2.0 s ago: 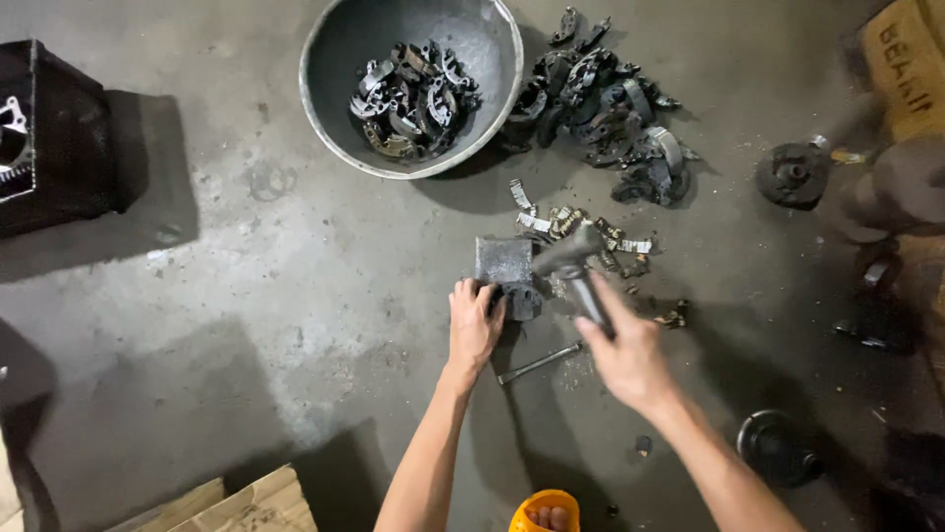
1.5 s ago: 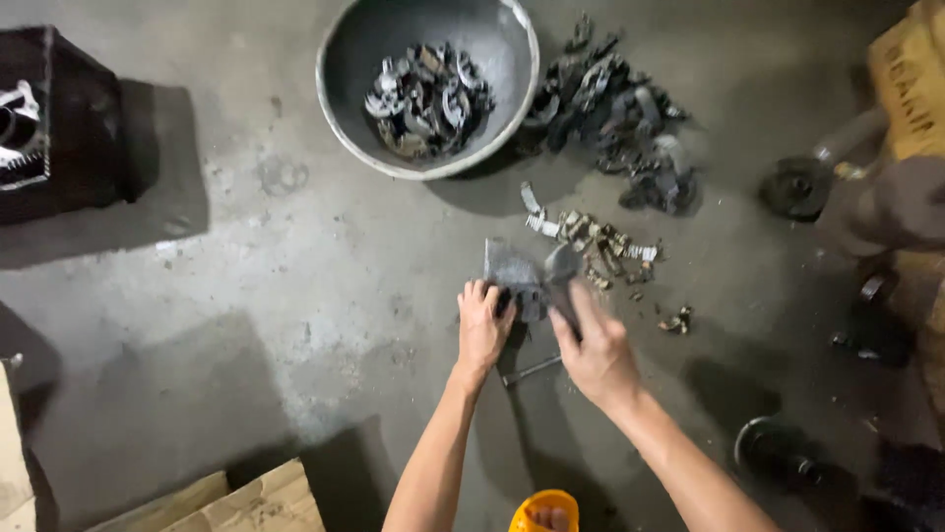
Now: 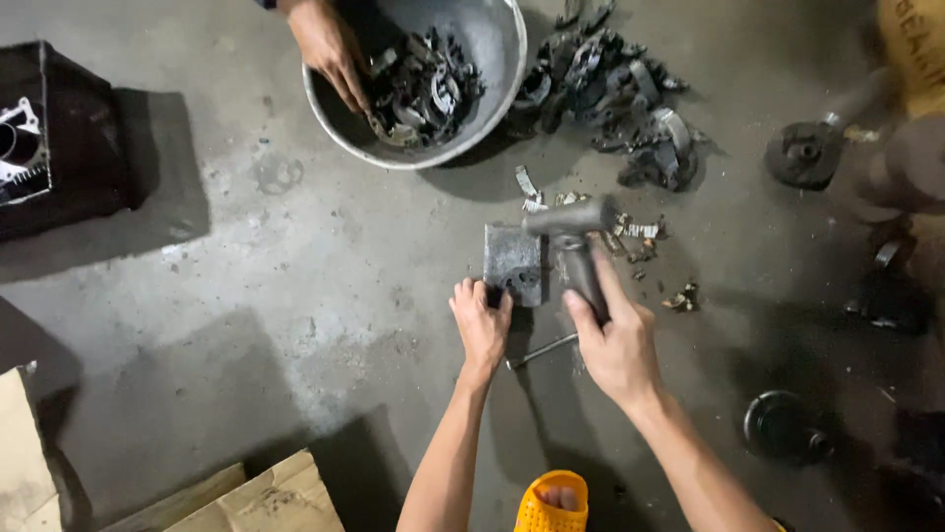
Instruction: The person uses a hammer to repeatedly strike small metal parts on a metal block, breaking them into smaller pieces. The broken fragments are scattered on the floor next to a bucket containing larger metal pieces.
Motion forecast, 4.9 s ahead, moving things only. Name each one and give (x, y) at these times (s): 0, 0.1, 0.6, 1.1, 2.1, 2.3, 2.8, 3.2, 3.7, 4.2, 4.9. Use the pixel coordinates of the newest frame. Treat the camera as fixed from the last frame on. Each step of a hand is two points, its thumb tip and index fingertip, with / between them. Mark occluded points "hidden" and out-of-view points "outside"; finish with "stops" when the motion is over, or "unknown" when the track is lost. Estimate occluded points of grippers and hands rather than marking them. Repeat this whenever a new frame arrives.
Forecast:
steel hammer: (576, 254) (585, 268) (616, 304) (594, 314) (718, 286) (713, 290) (703, 288) stops
steel chisel: (542, 350) (542, 350) (542, 350) (542, 350) (542, 350) (542, 350) (542, 350) (542, 350) (542, 350) (542, 341) (600, 228)
curved dark brake shoe: (512, 282) (512, 280) (498, 288) (508, 279) (528, 278) (535, 286) (559, 291) (551, 277) stops
left hand: (509, 297)/(493, 299) (510, 293)/(494, 295) (507, 294)/(499, 284) (510, 306)/(500, 299) (524, 313)/(522, 307) (529, 320)/(526, 314) (559, 318)/(550, 309) (543, 298)/(527, 267) (532, 310)/(479, 274) (530, 355)/(533, 349) (605, 246)/(603, 239)
right hand: (570, 293)/(581, 247) (573, 299)/(595, 253) (610, 337)/(618, 309) (591, 353)/(605, 311) (713, 325)/(725, 299) (711, 327)/(716, 306) (701, 321)/(707, 302) (701, 321)/(708, 298) (697, 319)/(700, 303) (583, 282)/(585, 266) (662, 294)/(662, 300)

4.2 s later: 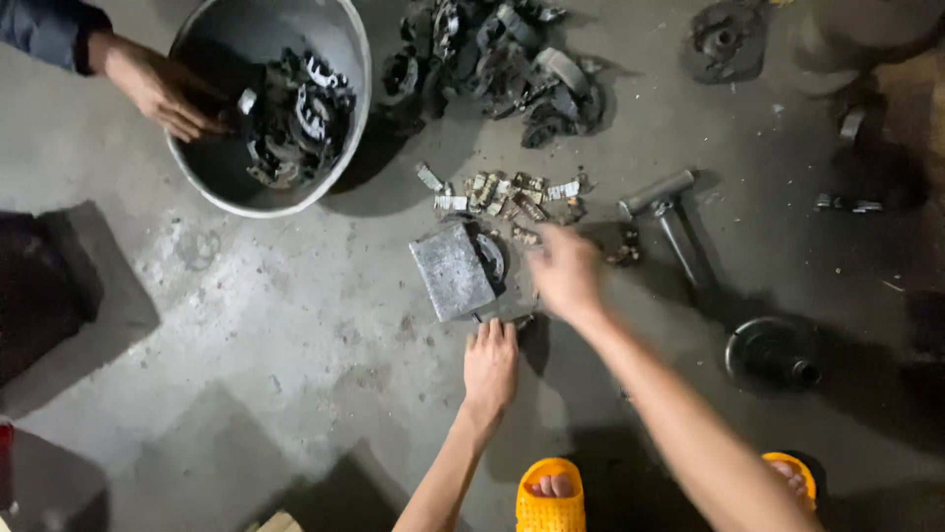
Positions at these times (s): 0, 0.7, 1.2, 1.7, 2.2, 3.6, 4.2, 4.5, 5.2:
steel hammer: (672, 222) (668, 230) (642, 212) (631, 218) (634, 197) (624, 222) (603, 237) (644, 222) (635, 251)
steel chisel: (517, 324) (527, 196) (540, 199) (542, 202) (537, 205) (540, 230) (534, 240) (521, 216) (536, 249)
left hand: (507, 342)/(509, 335) (537, 216)/(531, 209) (529, 221)/(534, 213) (527, 224)/(534, 213) (528, 219)/(538, 214) (518, 244)/(531, 242) (518, 248)/(530, 249) (509, 236)/(518, 237) (518, 265)/(529, 264)
right hand: (530, 258)/(530, 239) (628, 246)/(633, 251) (613, 235)/(617, 212) (605, 244)/(607, 220) (618, 220)/(617, 205) (605, 243)/(603, 238) (579, 255)/(587, 244) (619, 240)/(622, 232) (608, 261)/(610, 264)

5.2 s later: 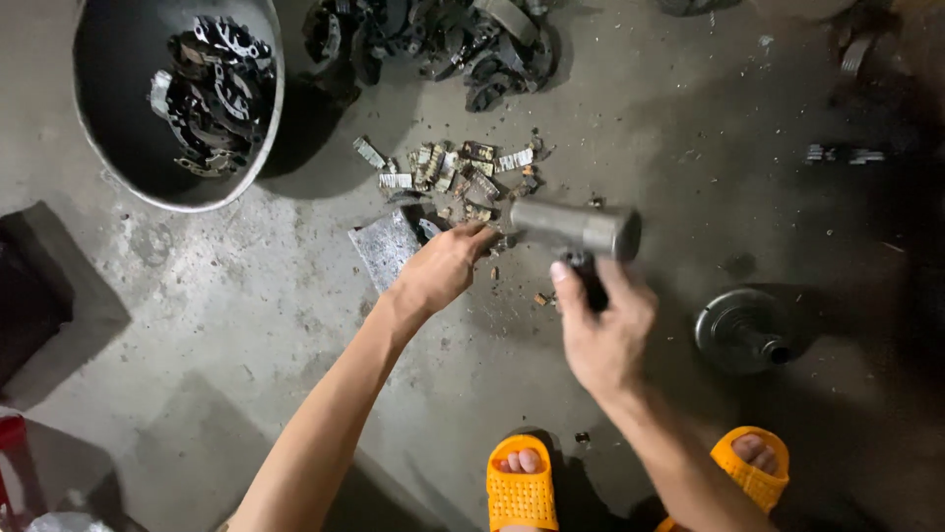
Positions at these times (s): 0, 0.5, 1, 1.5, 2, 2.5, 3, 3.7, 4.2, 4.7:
steel hammer: (577, 257) (624, 201) (691, 193) (708, 197) (712, 191) (430, 298) (317, 283) (386, 267) (658, 175) (663, 191)
steel chisel: (487, 236) (494, 313) (496, 335) stops
curved dark brake shoe: (427, 228) (427, 228) (419, 274) (384, 309) (394, 310) (379, 300) (387, 292) (390, 294) (407, 287) (371, 311)
left hand: (475, 251)/(488, 249) (488, 316)/(489, 309) (449, 263)/(448, 261) (446, 321)/(439, 303) (416, 303)/(434, 302) (412, 293)/(397, 283) (414, 286)/(400, 288) (409, 289)/(395, 292) (413, 292)/(402, 277) (386, 297)/(387, 278)
right hand: (554, 262)/(558, 264) (621, 226)/(638, 179) (687, 224)/(714, 205) (702, 222)/(729, 194) (705, 218)/(735, 189) (454, 319)/(439, 260) (344, 304)/(336, 255) (407, 289)/(409, 249) (635, 204)/(658, 184) (654, 204)/(672, 196)

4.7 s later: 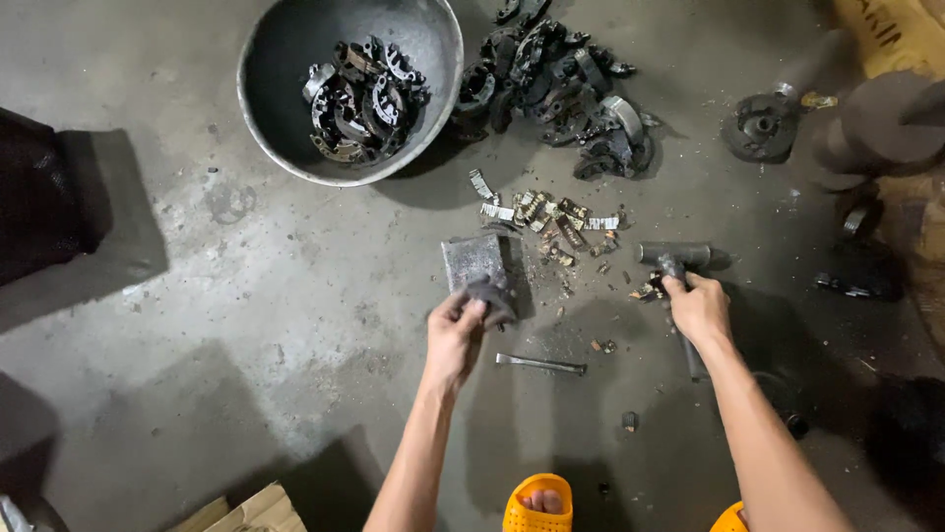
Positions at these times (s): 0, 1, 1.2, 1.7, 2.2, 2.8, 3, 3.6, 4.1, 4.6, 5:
steel hammer: (673, 275) (667, 274) (661, 256) (652, 257) (653, 258) (657, 256) (670, 260) (647, 256) (675, 215) (655, 214) (672, 197)
steel chisel: (540, 364) (540, 364) (540, 364) (540, 364) (540, 364) (540, 364) (537, 352) (547, 211) (565, 213) (574, 218) (565, 224)
curved dark brake shoe: (492, 299) (522, 327) (528, 276) (512, 263) (520, 260) stops
left hand: (493, 294)/(491, 281) (517, 338)/(515, 313) (531, 290)/(534, 266) (505, 292)/(509, 263) (481, 326)/(456, 240) (530, 358)/(535, 341) (545, 360)/(549, 352) (540, 229)/(532, 204) (541, 244)/(551, 234) (549, 246)/(559, 241) (531, 250)/(545, 244)
right hand: (665, 283)/(673, 283) (664, 285)/(666, 284) (650, 272)/(673, 259) (642, 275)/(659, 266) (644, 276)/(662, 265) (643, 273)/(661, 251) (549, 267)/(542, 251) (636, 279)/(658, 258) (655, 229)/(661, 212) (644, 227)/(645, 204) (648, 211)/(656, 197)

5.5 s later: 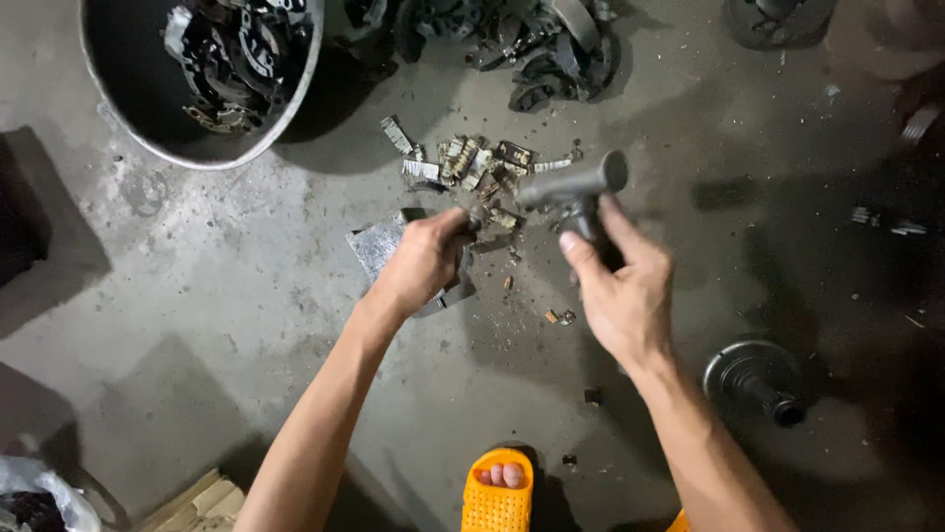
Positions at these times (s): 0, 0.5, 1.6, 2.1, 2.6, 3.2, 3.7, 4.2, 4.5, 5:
steel hammer: (582, 213) (572, 225) (558, 244) (698, 193) (736, 199) (747, 191) (745, 190) (732, 196) (721, 199) (695, 197)
square metal block: (391, 259) (391, 259) (391, 259) (391, 259) (391, 259) (391, 259) (391, 259) (409, 262) (449, 228) (439, 230)
steel chisel: (471, 219) (480, 217) (493, 230) (529, 313) stops
curved dark brake shoe: (433, 242) (433, 242) (433, 242) (434, 237) (426, 306) (390, 338) (69, 84) hidden hidden hidden
left hand: (463, 239)/(476, 240) (460, 241)/(477, 232) (475, 241)/(497, 237) (475, 262)/(448, 252) (465, 321)/(467, 303) (437, 349)/(436, 332) (218, 171)/(202, 124) (432, 320)/(383, 242) (466, 289)/(423, 209) (551, 98)/(531, 87)
right hand: (563, 237)/(580, 192) (562, 249)/(581, 200) (541, 262)/(552, 229) (690, 229)/(713, 188) (725, 227)/(755, 202) (732, 221)/(770, 201) (729, 221)/(769, 199) (718, 229)/(750, 204) (706, 230)/(738, 203) (679, 232)/(712, 211)

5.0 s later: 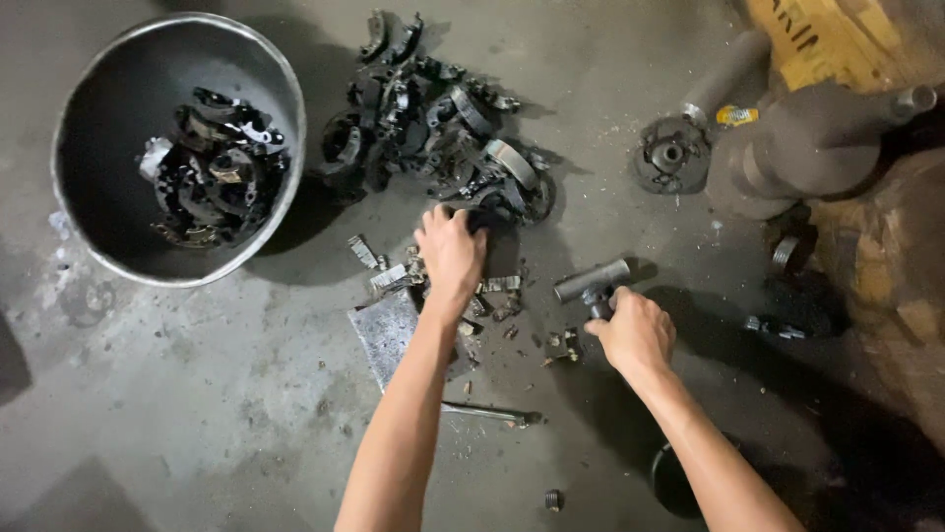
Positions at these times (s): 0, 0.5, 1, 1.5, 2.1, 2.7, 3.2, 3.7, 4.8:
steel hammer: (598, 301) (618, 303) (643, 302) (482, 380) (428, 366) (415, 347) (433, 394) (434, 403) (463, 390)
curved dark brake shoe: (484, 220) (408, 342) (418, 364) (417, 372) (400, 370) (415, 369) (418, 378) stops
left hand: (485, 235)/(469, 227) (431, 348)/(421, 328) (405, 357)/(402, 325) (425, 370)/(407, 356) (412, 368)/(399, 365) (426, 369)/(412, 373) (423, 377)/(404, 378) (424, 384)/(406, 389) (429, 378)/(409, 377)
right hand: (593, 328)/(611, 311) (611, 327)/(634, 310) (642, 347)/(660, 333) (485, 420)/(493, 388) (445, 401)/(425, 353) (418, 385)/(423, 328) (416, 419)/(422, 381) (443, 434)/(442, 405) (460, 433)/(470, 377)

